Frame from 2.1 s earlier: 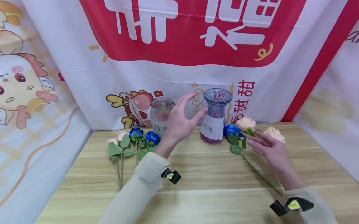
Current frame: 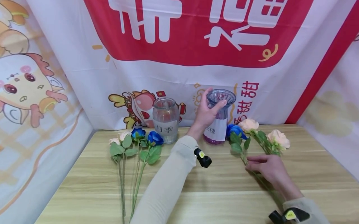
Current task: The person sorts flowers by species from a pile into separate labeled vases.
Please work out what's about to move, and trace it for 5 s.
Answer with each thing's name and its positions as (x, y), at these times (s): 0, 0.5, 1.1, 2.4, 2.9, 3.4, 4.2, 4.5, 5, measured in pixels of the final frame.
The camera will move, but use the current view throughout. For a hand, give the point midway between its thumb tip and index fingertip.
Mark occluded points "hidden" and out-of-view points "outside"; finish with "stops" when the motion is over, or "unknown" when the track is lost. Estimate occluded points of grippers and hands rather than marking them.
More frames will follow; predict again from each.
blue rose: (242, 151) (242, 138) (251, 123) (288, 108) (303, 107) (301, 99) (298, 87) (298, 78) (273, 73)
right hand: (243, 161) (242, 151) (245, 132) (277, 109) (290, 105) unknown

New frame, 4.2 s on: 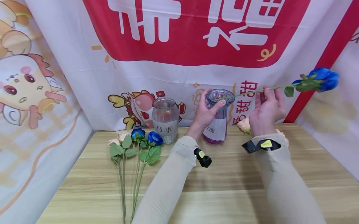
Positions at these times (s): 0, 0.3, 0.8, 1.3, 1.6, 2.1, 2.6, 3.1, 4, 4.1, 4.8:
blue rose: (296, 86) (296, 77) (271, 73) (251, 76) (245, 87) stops
left hand: (214, 94) (214, 94) (214, 93) (214, 94) (214, 94) (214, 94) (207, 94) (183, 113) (128, 139) (124, 142) (133, 158)
right hand: (271, 86) (269, 82) (243, 82) (230, 91) (231, 100) (225, 118) (223, 121) unknown

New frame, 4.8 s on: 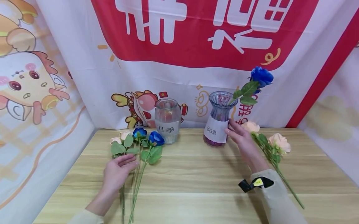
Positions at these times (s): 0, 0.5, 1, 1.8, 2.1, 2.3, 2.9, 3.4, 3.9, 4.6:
blue rose: (140, 152) (140, 152) (139, 152) (140, 145) (136, 135) (131, 130) (128, 115) (138, 101) (143, 92) (156, 85)
left hand: (134, 157) (136, 160) (139, 161) (138, 153) (139, 145) (140, 138) (142, 119) (151, 103) (161, 94) (175, 88)

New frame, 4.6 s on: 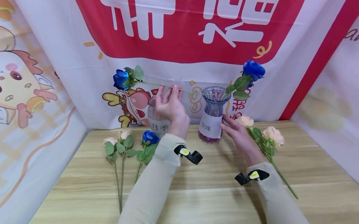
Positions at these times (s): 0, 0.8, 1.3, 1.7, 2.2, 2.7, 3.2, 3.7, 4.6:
blue rose: (146, 83) (160, 78) (162, 71) (182, 69) (198, 75) (201, 82) stops
left hand: (166, 85) (179, 83) (181, 79) (194, 83) (205, 87) (200, 98) (185, 114) (163, 128) (142, 137)

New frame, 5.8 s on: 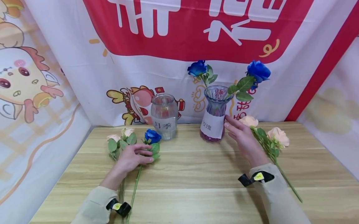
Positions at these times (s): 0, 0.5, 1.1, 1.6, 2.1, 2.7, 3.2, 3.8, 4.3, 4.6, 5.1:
blue rose: (146, 150) (144, 154) (147, 155) (147, 152) (143, 136) (137, 120) (146, 104) (152, 90) (155, 83) (158, 81) (168, 77)
left hand: (150, 153) (143, 158) (141, 164) (143, 158) (142, 141) (138, 120) (148, 105) (157, 89) (162, 82) (167, 82) (176, 79)

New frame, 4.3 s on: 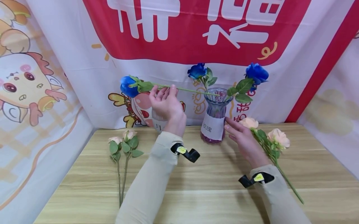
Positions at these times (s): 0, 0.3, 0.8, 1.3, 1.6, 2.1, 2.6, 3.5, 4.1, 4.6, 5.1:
blue rose: (155, 86) (159, 84) (168, 80) (178, 74) (187, 75) (203, 85) stops
left hand: (162, 85) (167, 84) (176, 82) (187, 79) (196, 82) (209, 89) (203, 95) (159, 103) stops

